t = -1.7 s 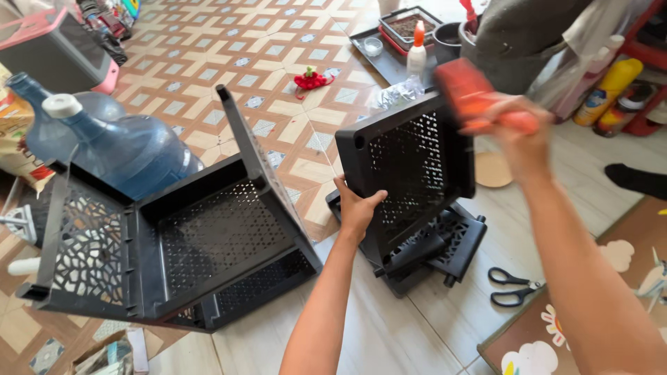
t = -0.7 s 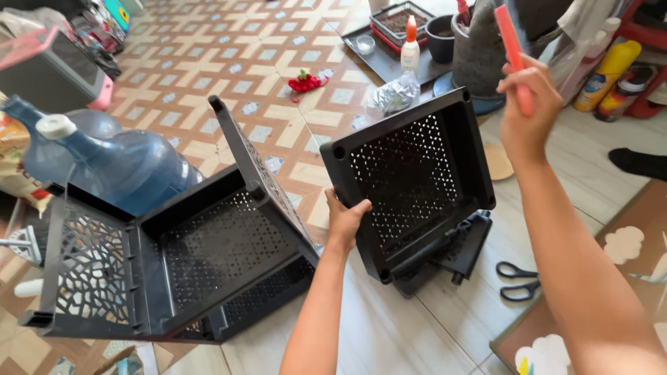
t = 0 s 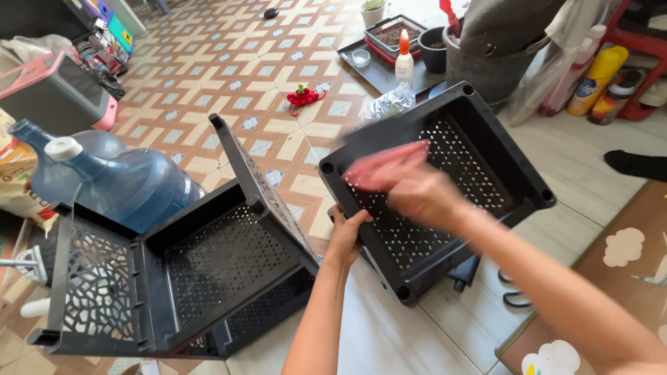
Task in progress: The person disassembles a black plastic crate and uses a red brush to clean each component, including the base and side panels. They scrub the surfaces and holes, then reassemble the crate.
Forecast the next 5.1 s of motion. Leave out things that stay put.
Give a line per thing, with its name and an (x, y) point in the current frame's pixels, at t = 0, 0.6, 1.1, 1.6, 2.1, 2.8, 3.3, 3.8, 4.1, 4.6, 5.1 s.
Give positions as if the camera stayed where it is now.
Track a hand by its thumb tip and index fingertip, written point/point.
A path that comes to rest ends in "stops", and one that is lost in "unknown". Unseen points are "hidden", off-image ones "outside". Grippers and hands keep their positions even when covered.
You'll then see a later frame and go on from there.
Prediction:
red hand brush: (388, 165) (397, 170) (448, 162) (400, 185) (462, 135) (462, 108) (394, 173) (424, 158) (446, 135) (436, 197) (476, 156)
black perforated tray: (438, 187) (420, 192) (374, 179) (367, 143) (383, 166) (399, 193) (381, 201) (365, 174) (352, 170) (359, 162) (369, 166)
left hand: (367, 214)/(350, 202) (354, 207)/(345, 201) (352, 203)/(325, 193) (344, 190)/(324, 184) (357, 191)/(339, 186) (358, 194)/(345, 191) (334, 185)/(325, 185) (341, 175)/(327, 180) (346, 174)/(320, 177) (303, 183)/(303, 192) (322, 179)/(313, 183)
right hand: (402, 201)/(403, 201) (413, 201)/(408, 202) (463, 176)/(460, 182) (447, 195)/(436, 194) (463, 159)/(457, 162) (453, 132)/(446, 130) (414, 174)/(410, 171) (435, 158)/(432, 157) (461, 157)/(454, 162) (460, 214)/(452, 213) (474, 173)/(459, 169)

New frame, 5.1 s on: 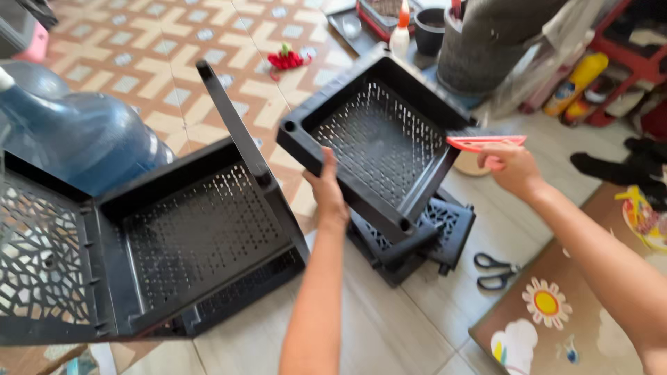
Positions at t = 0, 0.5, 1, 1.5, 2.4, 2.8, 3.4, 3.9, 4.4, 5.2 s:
red hand brush: (486, 143) (434, 112) (405, 122) (421, 147) (403, 169) (520, 104) (483, 149) (446, 199) (516, 248) (556, 114)
black perforated tray: (377, 142) (380, 152) (401, 155) (395, 149) (373, 115) (372, 143) (366, 158) (364, 144) (372, 138) (375, 137)
left hand: (326, 151)/(311, 155) (345, 158)/(333, 158) (328, 169)/(327, 166) (342, 155)/(333, 153) (357, 159)/(326, 151) (313, 155)/(320, 157) (324, 165)/(323, 201) (333, 163)/(355, 149) (342, 161)/(359, 148) (343, 161)/(364, 151)
right hand: (481, 160)/(467, 154) (450, 137)/(444, 137) (427, 117)/(421, 122) (435, 147)/(434, 140) (426, 183)/(424, 182) (548, 126)/(557, 124) (527, 169)/(519, 174) (508, 204)/(499, 220) (552, 237)/(550, 245) (545, 137)/(551, 143)

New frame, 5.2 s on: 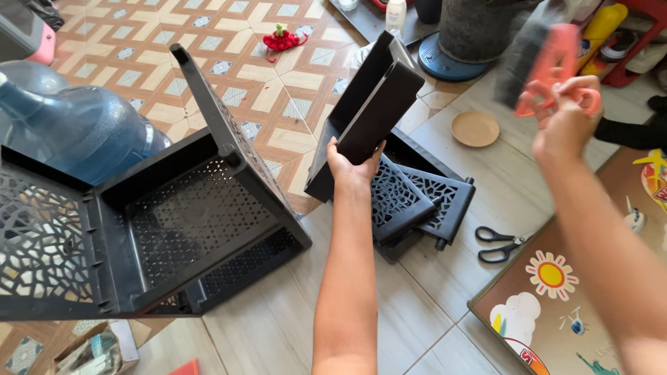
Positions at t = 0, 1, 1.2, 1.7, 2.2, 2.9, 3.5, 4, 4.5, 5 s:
red hand brush: (548, 71) (504, 56) (483, 79) (501, 78) (532, 45) (445, 76) (505, 71) (538, 105) (441, 138) (526, 73)
black perforated tray: (365, 110) (365, 111) (369, 116) (364, 127) (371, 124) (374, 121) (376, 92) (382, 84) (367, 155) (368, 148)
left hand: (333, 138)/(356, 126) (363, 163)/(376, 154) (367, 174)/(380, 170) (353, 182)/(365, 183) (354, 156)/(342, 132) (351, 154)/(328, 139) (349, 143)/(319, 129) (344, 146)/(327, 124) (378, 184)/(392, 175) (371, 184)/(383, 177)
right hand: (537, 98)/(543, 104) (554, 77)/(557, 81) (545, 93)/(544, 94) (569, 89)/(557, 105) (581, 65)/(595, 54) (451, 125)/(449, 122) (525, 89)/(527, 85) (550, 128)/(539, 125) (457, 111)/(453, 111) (541, 80)/(535, 78)

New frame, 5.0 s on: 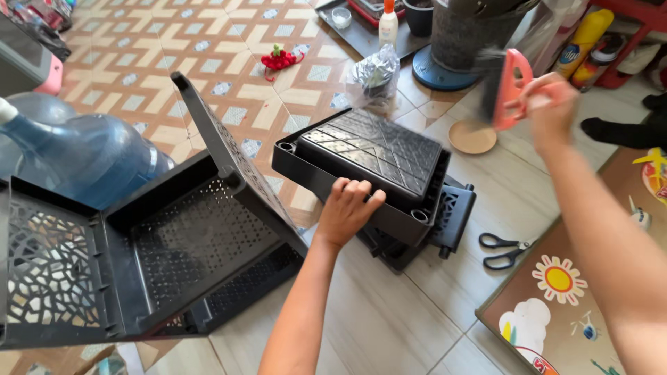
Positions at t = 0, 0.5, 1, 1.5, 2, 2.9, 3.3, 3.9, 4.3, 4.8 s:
red hand brush: (511, 90) (514, 143) (401, 216) stops
black perforated tray: (365, 165) (354, 149) (383, 126) (417, 145) (415, 123) (112, 163) (112, 175) (111, 169) (123, 167) (118, 165)
left hand: (370, 199)/(381, 192) (353, 187)/(361, 174) (332, 168)/(292, 148) (339, 177)/(311, 164) (296, 108)/(281, 86) (40, 237)/(40, 209) (41, 241)/(8, 221) (47, 246)/(12, 227) (61, 237)/(15, 204) (48, 223)/(6, 195)
right hand: (529, 93)/(523, 91) (498, 164)/(492, 157) (447, 254)/(431, 224) (590, 102)/(530, 117) (517, 120)/(512, 123) (226, 116)/(237, 118) (225, 124)/(236, 127) (224, 121)/(243, 125) (228, 127)/(222, 80) (216, 126)/(210, 77)

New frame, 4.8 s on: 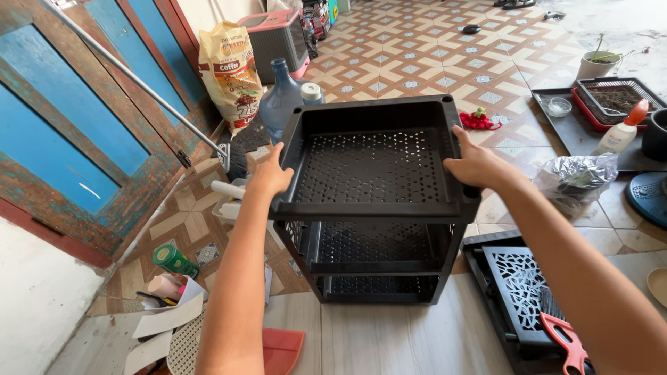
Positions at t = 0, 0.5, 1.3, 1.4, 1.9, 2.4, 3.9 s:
black perforated tray: (373, 162) (369, 162) (403, 158) (399, 159) (396, 162) (397, 155) (364, 165)
black plastic shelf rack: (375, 250) (375, 250) (375, 257) (371, 258) (377, 257) (396, 241) (371, 259)
left hand: (290, 171)/(279, 141) (285, 177)/(271, 144) (284, 182)/(278, 169) (291, 174)/(283, 162) (297, 173)/(291, 159) (308, 141)/(292, 147) (421, 214)/(411, 185)
right hand: (446, 164)/(459, 123) (444, 167)/(459, 124) (328, 203)/(333, 171) (325, 204)/(328, 168) (322, 203)/(323, 170) (298, 184)/(305, 168) (481, 192)/(465, 187)

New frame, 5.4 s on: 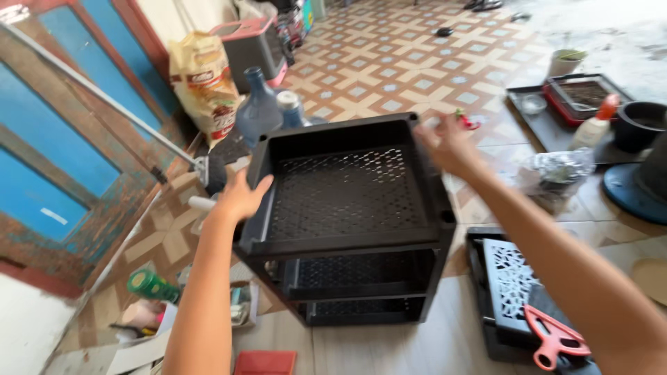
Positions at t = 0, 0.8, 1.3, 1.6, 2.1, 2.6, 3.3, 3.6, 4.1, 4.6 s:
red hand brush: (554, 333) (554, 333) (554, 333) (554, 333) (554, 333) (551, 356) outside outside (576, 272) (605, 272)
black lattice side panel: (513, 283) (513, 283) (513, 283) (513, 283) (513, 283) (519, 296) (538, 275) (555, 222) (569, 230) (607, 244)
left hand: (269, 181)/(242, 170) (293, 132)/(273, 117) (339, 100)/(322, 80) (300, 112)/(280, 116) (473, 97)/(465, 82) (523, 341)/(508, 307) (538, 294)/(549, 285) (533, 237)/(534, 233) (535, 249)/(531, 243) (533, 252)/(534, 247)
right hand: (418, 131)/(432, 114) (381, 107)/(391, 91) (369, 106)/(383, 79) (375, 112)/(390, 104) (458, 181)/(460, 159) outside/(569, 349) outside outside outside/(661, 287) (660, 312)/(651, 314)

